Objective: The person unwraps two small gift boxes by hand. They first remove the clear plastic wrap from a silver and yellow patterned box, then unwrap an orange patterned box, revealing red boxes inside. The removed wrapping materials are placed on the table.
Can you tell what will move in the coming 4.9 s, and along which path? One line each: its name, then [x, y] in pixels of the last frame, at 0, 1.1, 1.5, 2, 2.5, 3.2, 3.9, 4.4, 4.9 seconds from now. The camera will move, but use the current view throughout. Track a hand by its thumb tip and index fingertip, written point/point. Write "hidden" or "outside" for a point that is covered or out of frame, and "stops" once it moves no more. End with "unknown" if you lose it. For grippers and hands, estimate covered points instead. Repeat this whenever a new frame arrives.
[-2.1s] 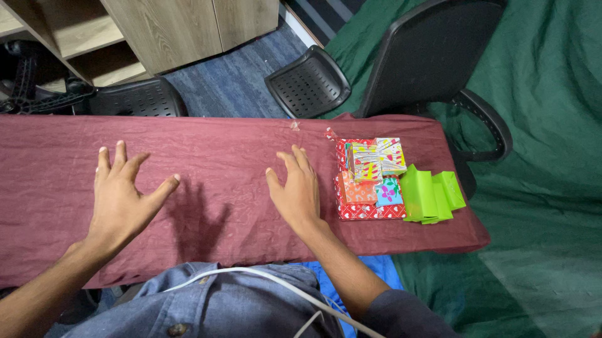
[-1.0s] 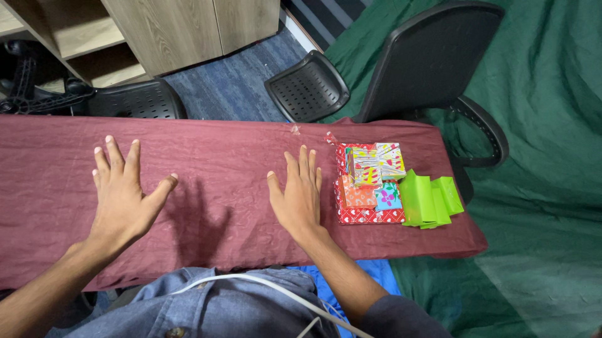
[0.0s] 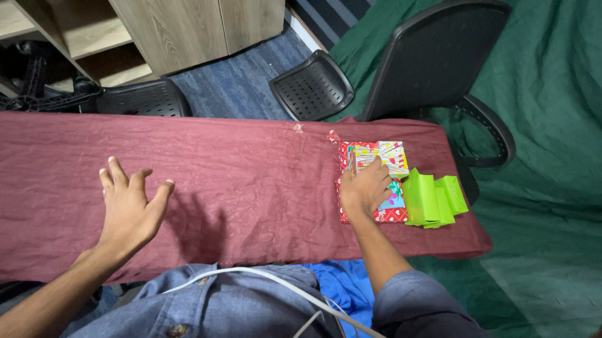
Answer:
silver and yellow patterned gift box: [366, 161] [205, 156] [171, 149] [163, 133] [158, 119] [185, 149] [184, 150] [169, 149] [154, 148]
left hand: [169, 188]/[148, 171] [169, 150]/[191, 161] [163, 151]/[171, 158] [138, 127]/[166, 129] [146, 139]/[159, 134] [174, 161]/[183, 142] [177, 163]/[182, 136] [154, 155]/[176, 152] [140, 161]/[161, 161]
right hand: [346, 171]/[381, 156] [255, 149]/[226, 159] [236, 149]/[221, 146] [195, 154]/[208, 117] [195, 144]/[211, 108] [196, 134]/[205, 123] [202, 127]/[213, 115] [214, 115]/[218, 95] [196, 116]/[200, 99]

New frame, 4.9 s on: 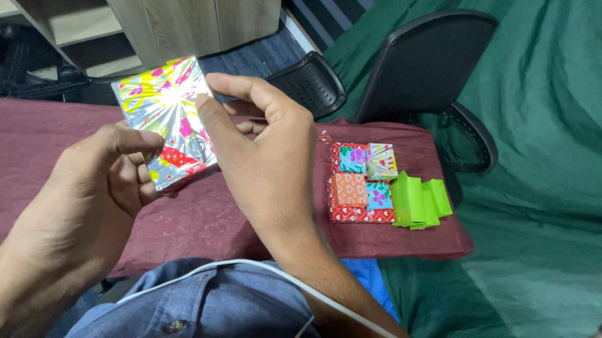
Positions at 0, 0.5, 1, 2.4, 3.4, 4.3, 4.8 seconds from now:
silver and yellow patterned gift box: [169, 122] [165, 123] [169, 130] [174, 143] [163, 140] [161, 134] [168, 146]
left hand: [140, 141]/[161, 142] [139, 135]/[155, 130] [153, 146]/[158, 122] [167, 154]/[169, 136] [154, 151]/[142, 126] [123, 96]/[153, 84] [141, 107]/[153, 89]
right hand: [204, 98]/[207, 81] [202, 98]/[202, 80] [203, 105]/[206, 94] [204, 122]/[208, 108] [197, 118]/[201, 109] [185, 112]/[189, 85] [180, 98]/[182, 90]

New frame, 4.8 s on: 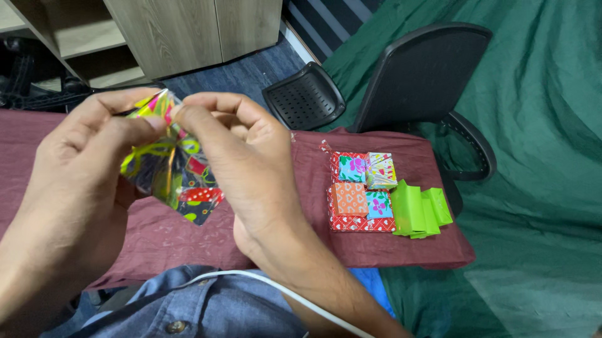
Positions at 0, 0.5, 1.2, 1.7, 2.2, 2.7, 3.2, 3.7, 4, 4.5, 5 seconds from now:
silver and yellow patterned gift box: [171, 157] [159, 160] [156, 157] [165, 164] [172, 169] [170, 185] [163, 197] [168, 207] [175, 211] [156, 188] [159, 218]
small piece of clear tape: hidden hidden hidden hidden hidden hidden hidden hidden hidden [191, 180] [284, 203]
left hand: [146, 120]/[157, 102] [124, 110]/[142, 89] [136, 112]/[142, 82] [141, 110]/[159, 100] [158, 114]/[172, 112] [156, 130]/[176, 141] [146, 146]/[166, 150] [151, 152]/[167, 168] [159, 156]/[173, 175] [127, 144]/[144, 158] [136, 181]/[145, 193]
right hand: [184, 111]/[185, 103] [173, 120]/[166, 110] [169, 115]/[173, 111] [184, 117]/[190, 114] [191, 132]/[197, 129] [179, 154]/[191, 155] [172, 174]/[165, 162] [181, 186]/[166, 174] [185, 195]/[176, 185] [191, 182]/[186, 178] [286, 204]/[282, 206]

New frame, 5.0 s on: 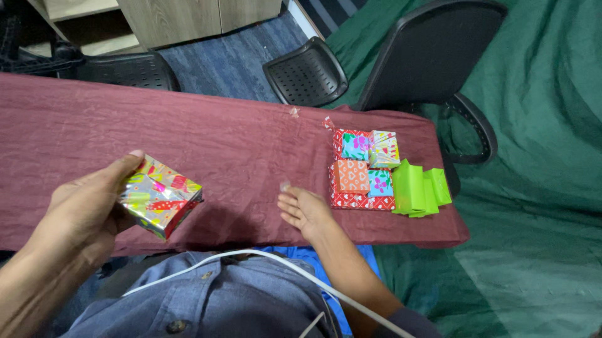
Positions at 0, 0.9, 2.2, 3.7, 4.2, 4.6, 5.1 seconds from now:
silver and yellow patterned gift box: [160, 195] [179, 211] [190, 209] [185, 134] [154, 102] [139, 117] [148, 124]
small piece of clear tape: [285, 186] [308, 209] [311, 213] hidden hidden hidden hidden
left hand: [135, 156]/[145, 169] [162, 172]/[174, 184] [174, 169]/[184, 179] [187, 144]/[179, 99] [166, 134]/[150, 77] [154, 150]/[140, 92] [152, 153]/[145, 99]
right hand: [287, 187]/[283, 189] [307, 212]/[308, 215] [298, 236]/[315, 212] [213, 165]/[219, 113] [216, 106]/[206, 90] [193, 117]/[193, 114] [197, 125]/[195, 126]

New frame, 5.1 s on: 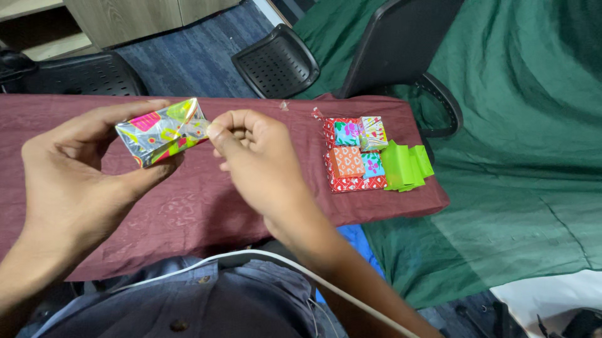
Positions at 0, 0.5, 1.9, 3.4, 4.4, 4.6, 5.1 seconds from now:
silver and yellow patterned gift box: [164, 132] [167, 144] [134, 140] [127, 185] [136, 182] [139, 181] [141, 182]
small piece of clear tape: [200, 129] [205, 140] [171, 113] [314, 191] [311, 202] stops
left hand: [174, 161]/[161, 107] [174, 172]/[162, 123] [139, 163]/[136, 117] [136, 204]/[118, 176] [140, 200]/[127, 169] [143, 199]/[130, 170] [147, 200]/[134, 174]
right hand: [210, 128]/[206, 130] [216, 141]/[217, 140] [173, 109]/[167, 103] [312, 193]/[313, 192] [317, 198]/[315, 202] [316, 203]/[316, 205] [312, 207]/[315, 206]

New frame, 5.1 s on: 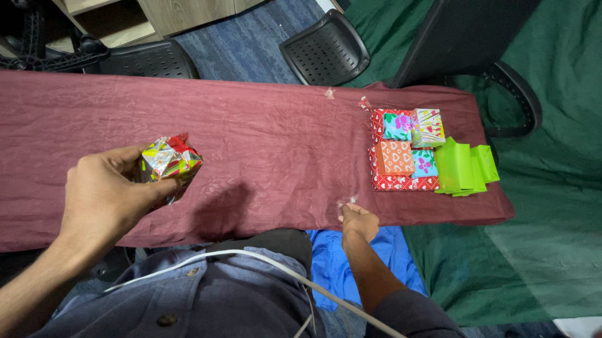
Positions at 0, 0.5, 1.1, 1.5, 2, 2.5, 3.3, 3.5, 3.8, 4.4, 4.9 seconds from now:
silver and yellow patterned gift box: [170, 166] [176, 166] [185, 169] [198, 171] [187, 142] [159, 129] [119, 114] [83, 116] [57, 105] [60, 116] [80, 121]
small piece of clear tape: [340, 204] [339, 207] [342, 207] hidden hidden hidden hidden hidden hidden hidden [301, 227]
left hand: [174, 185]/[165, 158] [179, 183]/[168, 165] [185, 184]/[175, 165] [194, 168]/[197, 158] [149, 125]/[171, 132] [139, 116]/[171, 129] [82, 96]/[142, 98] [36, 70]/[116, 88] [78, 99]/[97, 77] [67, 94]/[97, 96] [83, 95]/[98, 102]
right hand: [344, 205]/[347, 206] [341, 209]/[347, 209] [342, 206]/[347, 211] [343, 185]/[345, 181] [232, 136]/[227, 121] [192, 149]/[209, 101] [172, 109]/[181, 90] [129, 117]/[148, 93] [116, 112]/[131, 73] [111, 143]/[131, 108] [134, 126]/[145, 101]

